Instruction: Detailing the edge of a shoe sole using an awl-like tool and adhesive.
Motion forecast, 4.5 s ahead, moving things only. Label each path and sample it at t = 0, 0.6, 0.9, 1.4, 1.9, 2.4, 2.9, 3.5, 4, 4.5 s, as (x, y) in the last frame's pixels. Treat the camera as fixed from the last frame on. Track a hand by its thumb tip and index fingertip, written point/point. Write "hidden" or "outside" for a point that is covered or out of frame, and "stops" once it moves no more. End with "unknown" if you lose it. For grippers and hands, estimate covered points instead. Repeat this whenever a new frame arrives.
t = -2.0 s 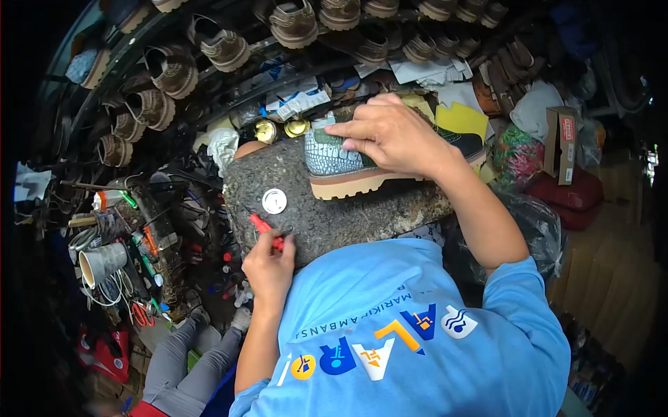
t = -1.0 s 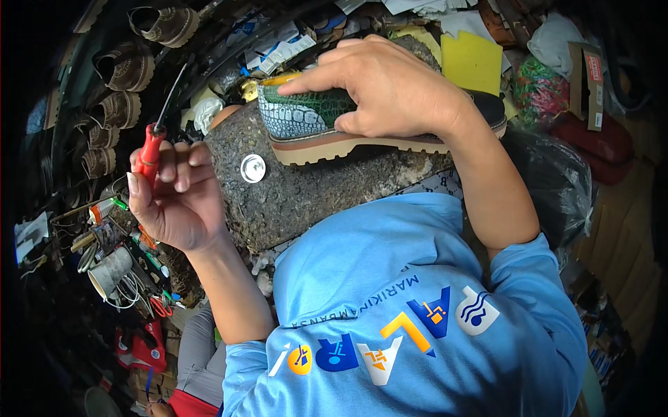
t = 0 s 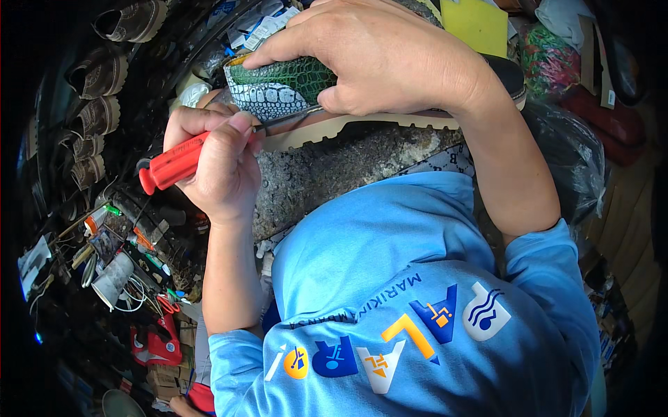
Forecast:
red-handled awl: (186, 160) (188, 151) (193, 155) (190, 160) (192, 160) (188, 153) (193, 157) (183, 193) (200, 203) (206, 157)
green crocodile-pattern shoe: (355, 96) (355, 97) (350, 94) (351, 94) (354, 96) (355, 93) (356, 94) (367, 76) stops
left hand: (229, 117)/(220, 129) (233, 112)/(226, 123) (235, 114)/(226, 129) (237, 120)/(221, 134) (239, 119)/(225, 134) (230, 116)/(221, 126) (236, 118)/(228, 131) (197, 161)/(193, 152) (219, 167)/(214, 165) (249, 115)/(239, 128)
right hand: (337, 70)/(308, 57) (316, 89)/(305, 57) (327, 70)/(292, 57) (319, 71)/(283, 59) (314, 85)/(294, 57) (333, 89)/(266, 64) (326, 92)/(259, 66) (329, 65)/(262, 40) (330, 90)/(264, 42) (328, 89)/(262, 44)

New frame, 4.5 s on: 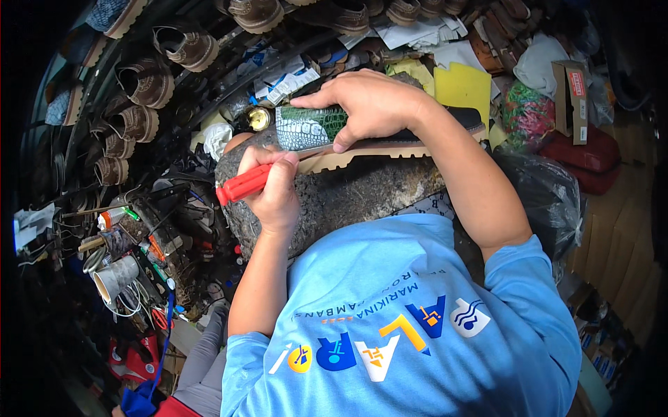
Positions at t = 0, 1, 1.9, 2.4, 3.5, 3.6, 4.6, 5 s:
red-handled awl: (249, 181) (280, 135) (280, 133) (277, 134) stops
green crocodile-pattern shoe: (374, 139) (374, 149) (374, 148) (375, 150) stops
left hand: (287, 157)/(278, 165) (318, 158)/(304, 157) (321, 154)/(304, 155) (317, 155)/(301, 155) (318, 156)/(300, 157) (318, 156)/(300, 157) (319, 154)/(301, 155) (317, 159)/(300, 161)

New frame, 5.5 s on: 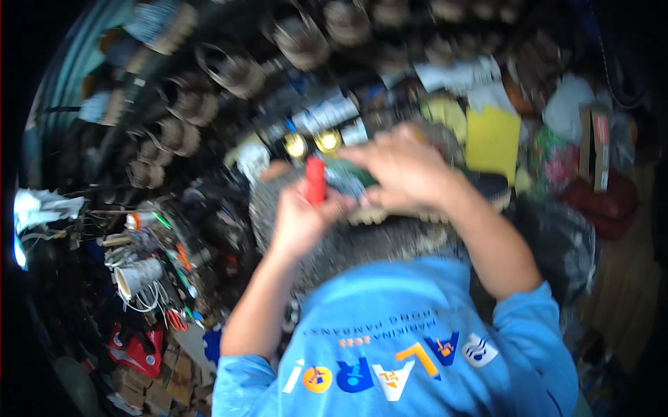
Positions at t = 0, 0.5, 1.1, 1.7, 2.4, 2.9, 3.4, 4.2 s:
red-handled awl: (315, 182) (238, 213) (218, 258) (235, 292) (243, 292) (236, 297) (240, 246) (262, 237)
green crocodile-pattern shoe: (412, 193) (422, 183) (159, 374) hidden hidden hidden hidden hidden
green crocodile-pattern shoe: hidden hidden hidden hidden hidden (166, 78) (408, 173) (399, 163)
left hand: (351, 203)/(340, 206) (250, 206)/(269, 203) (222, 240)/(233, 227) (231, 279)/(239, 270) (243, 280)/(246, 269) (236, 279)/(237, 268) (248, 224)/(250, 215) (280, 218)/(280, 222)
right hand: (369, 199)/(346, 154) (354, 202)/(346, 171) outside unknown

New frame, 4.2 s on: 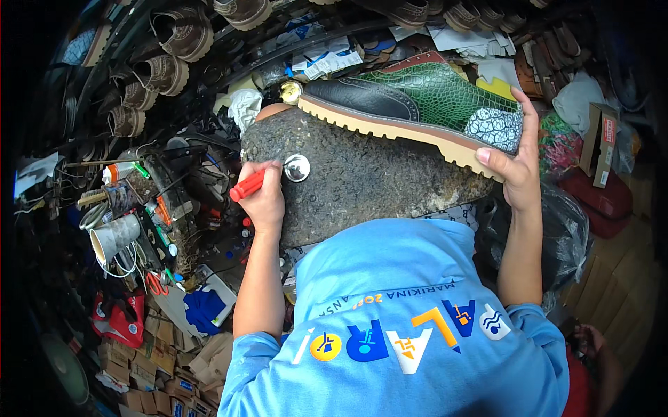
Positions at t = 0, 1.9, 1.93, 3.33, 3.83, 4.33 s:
red-handled awl: (252, 185) (368, 142) (369, 142) (319, 160) (369, 140) (362, 134)
left hand: (274, 163)/(273, 168) (422, 138)/(413, 141) (423, 138)/(414, 141) (376, 142)/(364, 140) (423, 136)/(415, 138) (412, 128)/(409, 127)
right hand: (484, 150)/(511, 91) (456, 176)/(506, 96) (456, 176)/(506, 97) (459, 170)/(505, 92) (457, 177)/(506, 94) (455, 175)/(506, 95)

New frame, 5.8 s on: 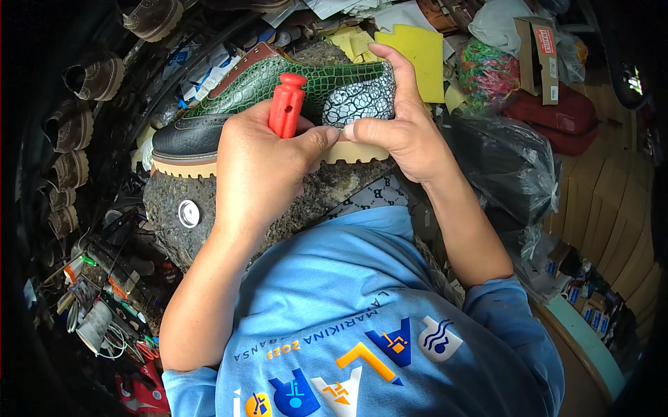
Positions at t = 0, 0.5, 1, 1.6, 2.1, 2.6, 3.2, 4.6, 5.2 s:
red-handled awl: (286, 108) (280, 111) (277, 108) (273, 108) (269, 111) (271, 109) (266, 114) (133, 260) (167, 259)
left hand: (331, 132)/(314, 142) (328, 132)/(310, 141) (326, 131)/(309, 139) (323, 133)/(305, 140) (322, 136)/(304, 141) (322, 134)/(304, 142) (320, 137)/(301, 143) (115, 250)/(137, 231) (175, 231)/(174, 225)
right hand: (352, 128)/(370, 56) (351, 129)/(373, 51) (345, 128)/(369, 55) (342, 129)/(368, 52) (347, 128)/(371, 50) (340, 134)/(367, 57) (341, 132)/(368, 50) (349, 137)/(374, 33) (354, 124)/(377, 37)

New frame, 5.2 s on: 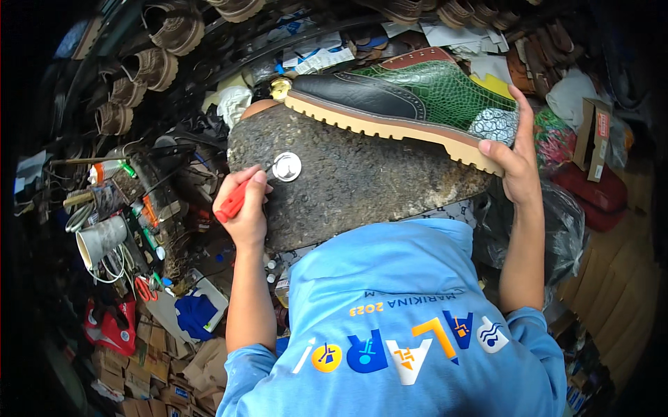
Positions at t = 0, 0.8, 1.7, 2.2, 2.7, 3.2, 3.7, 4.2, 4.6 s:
red-handled awl: (236, 199) (335, 151) (352, 155) (228, 195) (241, 190) (341, 162) (345, 158) (343, 165) (340, 166)
green crocodile-pattern shoe: (412, 104) (413, 116) (422, 121) (412, 120) (409, 114) (409, 118) (413, 120) stops
left hand: (260, 174)/(258, 169) (388, 140)/(380, 143) (410, 148)/(398, 156) (256, 159)/(259, 177) (261, 166)/(260, 173) (392, 150)/(384, 155) (398, 145)/(391, 153) (396, 148)/(388, 156) (393, 148)/(386, 156)
right hand: (486, 143)/(506, 87) (450, 182)/(505, 92) (446, 186)/(500, 99) (450, 183)/(500, 96) (453, 180)/(508, 91) (444, 187)/(503, 97) (444, 187)/(503, 100) unknown

